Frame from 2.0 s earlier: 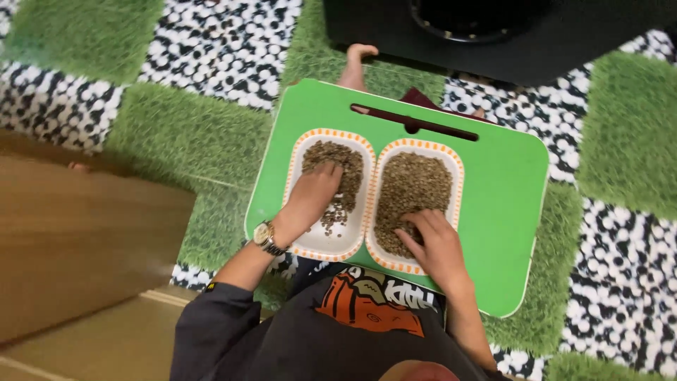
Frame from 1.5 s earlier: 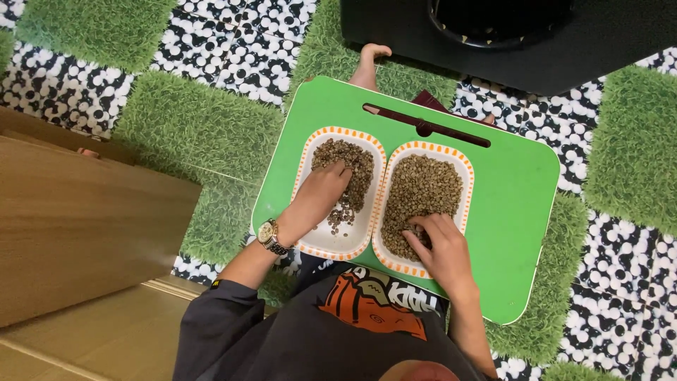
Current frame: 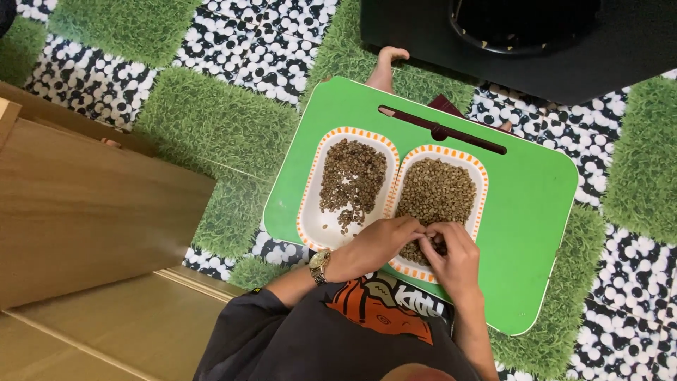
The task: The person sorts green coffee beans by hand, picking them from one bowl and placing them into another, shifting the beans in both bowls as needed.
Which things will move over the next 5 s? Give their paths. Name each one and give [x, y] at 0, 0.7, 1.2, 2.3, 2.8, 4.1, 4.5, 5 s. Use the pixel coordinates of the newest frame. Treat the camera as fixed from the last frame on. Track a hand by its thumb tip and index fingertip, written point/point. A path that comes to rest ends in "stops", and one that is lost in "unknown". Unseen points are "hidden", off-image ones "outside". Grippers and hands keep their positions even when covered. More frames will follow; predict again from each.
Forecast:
left hand: [419, 235]/[421, 232] [414, 237]/[434, 226] [414, 234]/[431, 226] [340, 257]/[332, 260] [346, 253]/[338, 248] [352, 180]/[348, 174] [347, 170]/[348, 168] [346, 175]/[349, 173]
right hand: [422, 233]/[429, 233] [433, 235]/[434, 235] [441, 229]/[440, 230] [413, 237]/[419, 226] [414, 231]/[418, 222] [374, 178]/[374, 172] stops

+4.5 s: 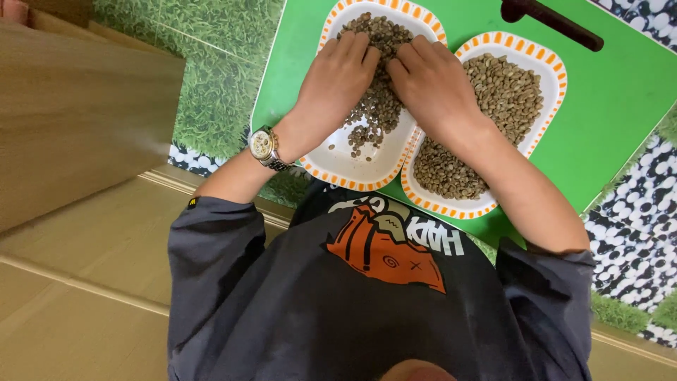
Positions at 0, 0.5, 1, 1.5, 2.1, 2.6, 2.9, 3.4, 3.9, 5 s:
left hand: [361, 62]/[362, 60] [361, 71]/[365, 68] [438, 142]/[447, 151] [372, 73]/[386, 72] [357, 91]/[387, 69] [368, 91]/[390, 84] [427, 149]/[448, 142] [468, 158]/[474, 158] [446, 154]/[440, 148] [373, 107]/[378, 100]
right hand: [399, 78]/[400, 70] [398, 84]/[399, 75] [469, 136]/[477, 137] [464, 151]/[474, 153] [456, 156]/[464, 154] [456, 158]/[462, 156] [456, 158]/[461, 152] [473, 159]/[475, 156] [476, 149]/[481, 147] [462, 152]/[474, 144]

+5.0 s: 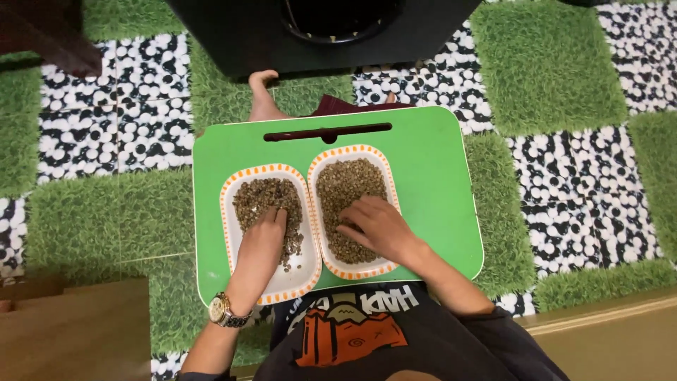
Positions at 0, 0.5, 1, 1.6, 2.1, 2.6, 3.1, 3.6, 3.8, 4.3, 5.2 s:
left hand: [277, 227]/[280, 220] [291, 229]/[297, 223] [331, 234]/[340, 209] [350, 198]/[358, 199] [342, 194]/[350, 187] [344, 190]/[347, 188] [343, 191]/[352, 190] [344, 189]/[352, 184] [343, 187]/[350, 186] [350, 204]/[354, 194] [325, 225]/[336, 223]
right hand: [340, 225]/[344, 215] [330, 230]/[329, 216] [342, 226]/[340, 205] [353, 200]/[351, 185] [348, 194]/[345, 182] [357, 188]/[359, 186] [351, 188]/[350, 186] [351, 184]/[353, 184] [359, 184]/[360, 185] [365, 181]/[368, 184] [336, 226]/[333, 220]

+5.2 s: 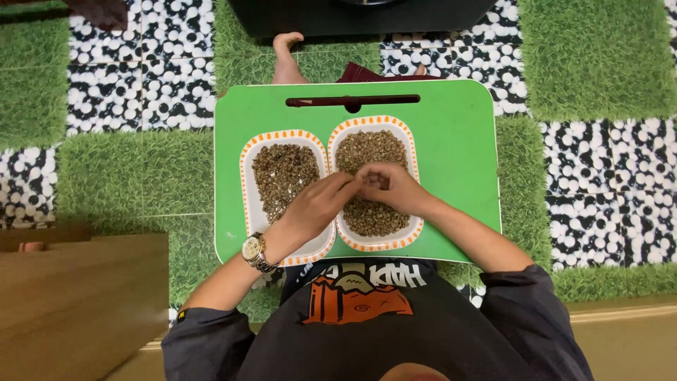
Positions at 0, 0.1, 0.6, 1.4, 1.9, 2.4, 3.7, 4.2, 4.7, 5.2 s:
left hand: [348, 186]/[360, 185] [343, 189]/[353, 188] [289, 202]/[297, 192] [271, 160]/[275, 160] [272, 177]/[271, 160] [266, 180]/[260, 164] [277, 193]/[275, 190] [287, 194]/[284, 186] [293, 199]/[289, 188] [309, 213]/[316, 207]
right hand: [359, 190]/[357, 184] [356, 189]/[353, 189] [326, 169]/[330, 151] [304, 149]/[305, 154] [315, 171]/[306, 155] [307, 171]/[297, 159] [308, 171]/[302, 164] [310, 185]/[307, 181] [308, 189]/[307, 187] [332, 205]/[326, 206]

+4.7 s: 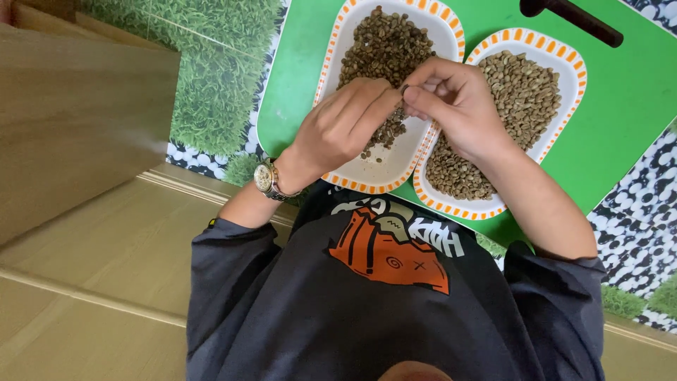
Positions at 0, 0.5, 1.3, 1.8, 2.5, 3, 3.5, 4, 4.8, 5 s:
left hand: [387, 105]/[395, 89] [398, 134]/[411, 131] [456, 162]/[450, 172] [449, 134]/[455, 141] [319, 57]/[325, 45] [339, 51]/[351, 30] [339, 41]/[350, 28] [341, 32]/[348, 35] [339, 44]/[355, 35] [340, 52]/[354, 39]
right hand: [406, 97]/[406, 93] [420, 131]/[412, 128] [465, 165]/[465, 164] [495, 146]/[498, 147] [412, 84]/[415, 59] [390, 65]/[389, 38] [389, 59]/[387, 39] [379, 56]/[383, 45] [377, 44]/[382, 51] [381, 46]/[384, 50]

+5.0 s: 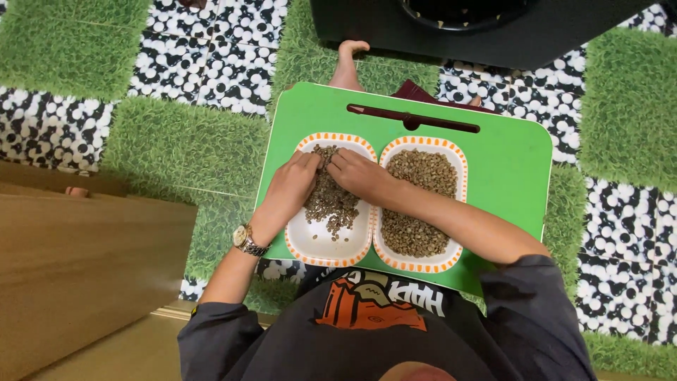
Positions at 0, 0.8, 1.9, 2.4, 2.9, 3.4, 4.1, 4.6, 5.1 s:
left hand: [311, 176]/[318, 167] [320, 184]/[321, 176] [367, 206]/[372, 201] [397, 221]/[404, 217] [334, 188]/[327, 167] [317, 182]/[328, 170] [344, 183]/[349, 185] [397, 179]/[410, 183] [401, 188]/[419, 185]
right hand: [338, 168]/[340, 169] [337, 169]/[339, 170] [396, 194]/[397, 190] [420, 212]/[422, 209] [403, 223]/[410, 207] [401, 218]/[408, 206] [405, 222]/[410, 213] [417, 210]/[427, 195] [413, 197]/[418, 191]

